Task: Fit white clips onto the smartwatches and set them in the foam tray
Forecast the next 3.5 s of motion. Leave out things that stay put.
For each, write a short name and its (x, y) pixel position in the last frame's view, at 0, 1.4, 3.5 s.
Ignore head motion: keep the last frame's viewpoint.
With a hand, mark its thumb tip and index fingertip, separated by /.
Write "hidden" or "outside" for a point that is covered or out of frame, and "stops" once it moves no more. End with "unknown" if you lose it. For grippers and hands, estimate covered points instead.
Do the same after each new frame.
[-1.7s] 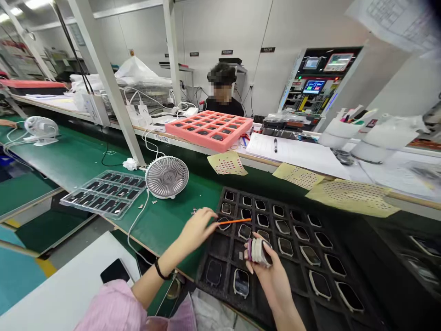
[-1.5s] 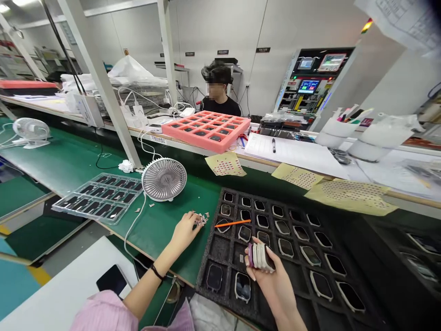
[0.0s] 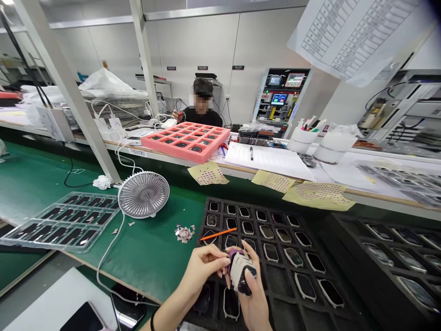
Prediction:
stack of silver and purple smartwatches: (241, 271) (252, 265) hidden
left hand: (231, 260)/(225, 263) (196, 223)/(195, 224) outside
right hand: (245, 267)/(243, 246) (261, 255)/(255, 234) unknown

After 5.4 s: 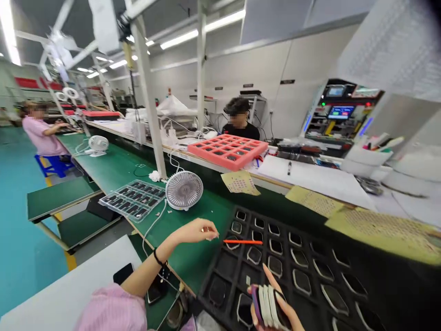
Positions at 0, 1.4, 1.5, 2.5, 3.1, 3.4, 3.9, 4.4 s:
stack of silver and purple smartwatches: (270, 308) (269, 279) (268, 279) (269, 274) (271, 276) (268, 273) (275, 273) (282, 274)
left hand: (214, 235)/(213, 238) (262, 258)/(270, 256) (262, 258)/(270, 256) (224, 234)/(228, 232) (215, 231)/(216, 236) (242, 238)/(248, 231) (265, 262)/(270, 259) (268, 270)/(275, 268)
right hand: (275, 290)/(265, 266) (273, 273)/(287, 256) (272, 273)/(289, 257) (273, 269)/(290, 257) (277, 270)/(290, 255) (276, 274)/(293, 259) (278, 276)/(301, 265) (280, 277)/(305, 266)

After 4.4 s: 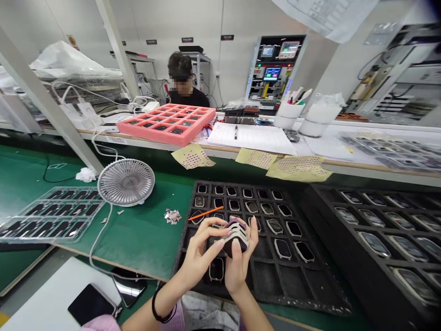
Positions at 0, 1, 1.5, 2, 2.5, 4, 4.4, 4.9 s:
stack of silver and purple smartwatches: (236, 237) (223, 240) (222, 246) (232, 242) (251, 237) (244, 237) (244, 237) (235, 238)
silver smartwatch: hidden hidden hidden (212, 243) (208, 240) (206, 235) (195, 234) (194, 236)
left hand: (223, 242)/(229, 235) (212, 243)/(231, 227) (226, 254)/(231, 229) (225, 253)/(227, 229) (215, 231)/(220, 222) (211, 233)/(215, 223) (201, 233)/(205, 223) (199, 236)/(204, 226)
right hand: (235, 240)/(253, 220) (214, 241)/(229, 210) (220, 251)/(215, 235) (226, 247)/(224, 232) (247, 236)/(246, 225) (237, 239)/(239, 226) (237, 240)/(239, 226) (227, 245)/(230, 226)

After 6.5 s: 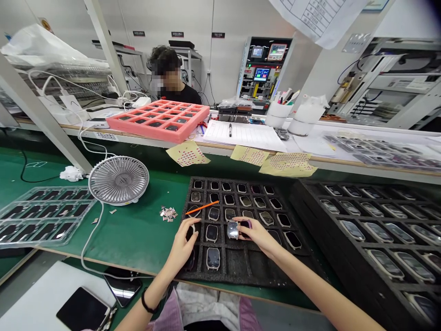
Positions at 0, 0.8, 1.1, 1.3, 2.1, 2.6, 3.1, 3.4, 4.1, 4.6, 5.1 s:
stack of silver and purple smartwatches: (235, 230) (253, 237) hidden hidden hidden hidden hidden hidden hidden hidden hidden
stack of silver smartwatches: hidden hidden hidden hidden (275, 238) (267, 239) (255, 241) (218, 250) (208, 253) (209, 250) (220, 254)
left hand: (196, 230)/(201, 221) (196, 231)/(201, 220) (197, 231)/(203, 221) (198, 228)/(200, 215) (277, 248)/(278, 234) (297, 247)/(298, 240) (258, 251)/(265, 239) (221, 257)/(223, 239) (204, 254)/(211, 241) (207, 246)/(214, 244) (214, 251)/(221, 247)
right hand: (233, 227)/(231, 220) (257, 228)/(251, 216) (290, 231)/(288, 228) (291, 234)/(290, 232) (319, 252)/(312, 247) (331, 262)/(321, 254) (323, 266)/(314, 260) (264, 260)/(258, 250) (223, 262)/(212, 252) (211, 267)/(211, 248) (230, 261)/(223, 248)

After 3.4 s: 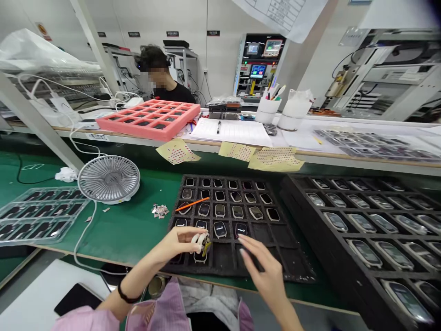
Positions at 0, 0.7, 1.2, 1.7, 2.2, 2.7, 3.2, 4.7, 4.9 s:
stack of silver smartwatches: (201, 244) (190, 247) (192, 244) (201, 247) (193, 248) (202, 256) (190, 245) hidden (209, 230)
left hand: (202, 250)/(208, 233) (186, 248)/(196, 236) (191, 240)/(200, 239) (196, 245)/(205, 241) (196, 258)/(204, 237) (197, 261)/(208, 254) (188, 255)/(198, 241) (192, 247)/(203, 226) (172, 224)/(175, 211)
right hand: (246, 253)/(240, 243) (204, 254)/(191, 245) (193, 260)/(191, 241) (210, 253)/(200, 240) (220, 255)/(218, 237) (229, 256)/(221, 244) (228, 260)/(218, 250) (189, 237)/(191, 223) (210, 224)/(201, 221)

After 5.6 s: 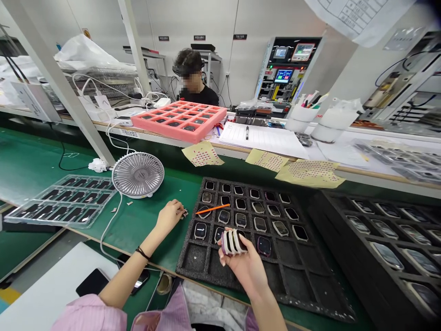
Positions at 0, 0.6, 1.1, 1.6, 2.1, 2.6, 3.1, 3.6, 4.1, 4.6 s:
stack of silver smartwatches: (233, 242) (231, 245) (230, 247) (221, 260) (225, 248) (229, 242) (234, 244) (237, 248) (234, 242) (234, 243)
left hand: (182, 210)/(182, 212) (208, 243)/(215, 243) (213, 252)/(216, 254) (214, 267)/(210, 257) (182, 211)/(187, 212) (195, 208)/(198, 207) (225, 228)/(227, 225) (227, 240)/(235, 237) (186, 214)/(187, 213) (186, 214)/(184, 217)
right hand: (239, 234)/(226, 231) (237, 234)/(224, 233) (234, 236)/(221, 233) (221, 253)/(211, 234) (227, 240)/(218, 225) (235, 236)/(230, 218) (238, 244)/(246, 223) (237, 248)/(249, 229) (237, 240)/(244, 221) (238, 239)/(242, 222)

